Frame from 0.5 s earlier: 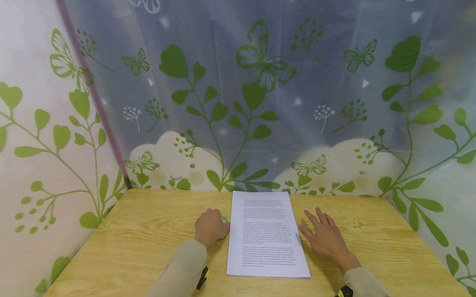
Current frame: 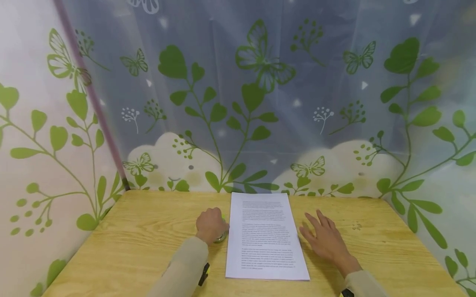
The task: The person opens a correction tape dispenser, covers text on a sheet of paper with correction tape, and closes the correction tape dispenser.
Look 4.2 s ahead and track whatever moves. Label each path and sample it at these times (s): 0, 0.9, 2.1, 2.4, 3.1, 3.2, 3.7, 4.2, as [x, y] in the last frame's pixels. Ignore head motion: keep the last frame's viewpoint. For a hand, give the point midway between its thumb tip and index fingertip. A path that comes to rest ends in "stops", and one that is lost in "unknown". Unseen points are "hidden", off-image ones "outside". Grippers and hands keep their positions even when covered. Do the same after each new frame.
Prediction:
green correction tape dispenser: [222, 234] [224, 201] [249, 214] [256, 216] [272, 219] [272, 219] [277, 215] [278, 214]
left hand: [224, 221] [224, 195] [245, 206] [250, 208] [267, 213] [268, 213] [257, 208] [263, 212]

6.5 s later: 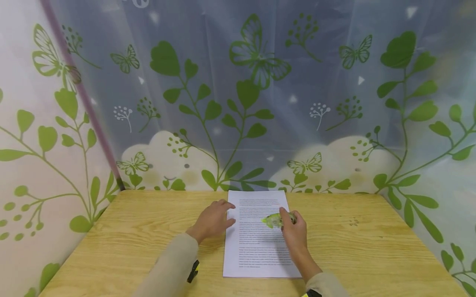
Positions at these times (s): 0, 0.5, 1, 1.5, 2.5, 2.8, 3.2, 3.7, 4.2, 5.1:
green correction tape dispenser: [277, 220] [279, 223] [281, 220] [276, 213] [254, 214] stops
left hand: [236, 211] [233, 209] [236, 214] [236, 215] [238, 218] [237, 222] [237, 225] unknown
right hand: [282, 211] [283, 213] [283, 209] [279, 202] [250, 207] stops

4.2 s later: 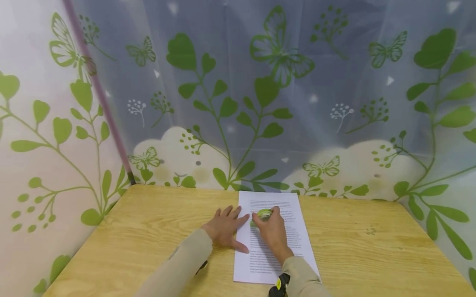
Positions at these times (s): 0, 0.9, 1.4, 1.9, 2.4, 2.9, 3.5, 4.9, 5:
green correction tape dispenser: [263, 216] [266, 216] [269, 216] [273, 216] [277, 216] [282, 216] [286, 218] [299, 218] [300, 218]
right hand: [259, 210] [262, 209] [265, 210] [269, 211] [272, 211] [276, 212] [280, 212] [293, 212] [294, 212]

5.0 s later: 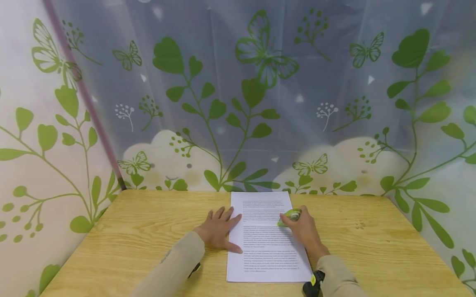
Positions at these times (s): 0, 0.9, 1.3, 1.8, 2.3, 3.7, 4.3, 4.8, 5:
green correction tape dispenser: [291, 216] [298, 216] [298, 216] [299, 217] [301, 216] [297, 213] [258, 217] stops
right hand: [285, 210] [291, 211] [292, 211] [292, 211] [294, 210] [293, 204] [254, 210] stops

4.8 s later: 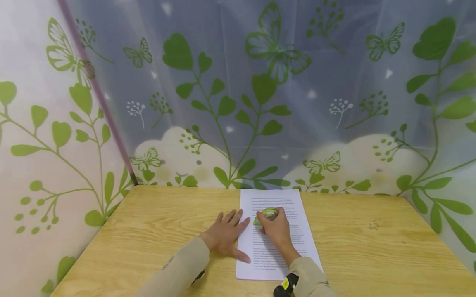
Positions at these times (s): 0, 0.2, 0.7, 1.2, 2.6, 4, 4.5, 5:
green correction tape dispenser: [267, 214] [267, 216] [265, 215] [266, 215] [274, 216] [283, 216] [286, 216] [289, 216]
right hand: [263, 208] [262, 209] [262, 208] [262, 209] [269, 210] [278, 211] [281, 211] [283, 211]

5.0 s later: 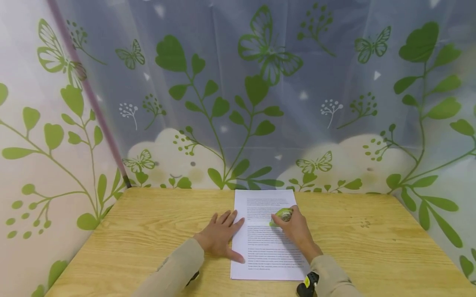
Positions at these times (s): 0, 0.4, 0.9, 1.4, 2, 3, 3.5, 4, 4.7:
green correction tape dispenser: [283, 215] [284, 215] [288, 216] [289, 216] [293, 216] [298, 217] [301, 217] [303, 217] [306, 218]
right hand: [277, 211] [279, 211] [281, 212] [283, 212] [286, 212] [292, 213] [293, 213] [296, 213] [298, 213]

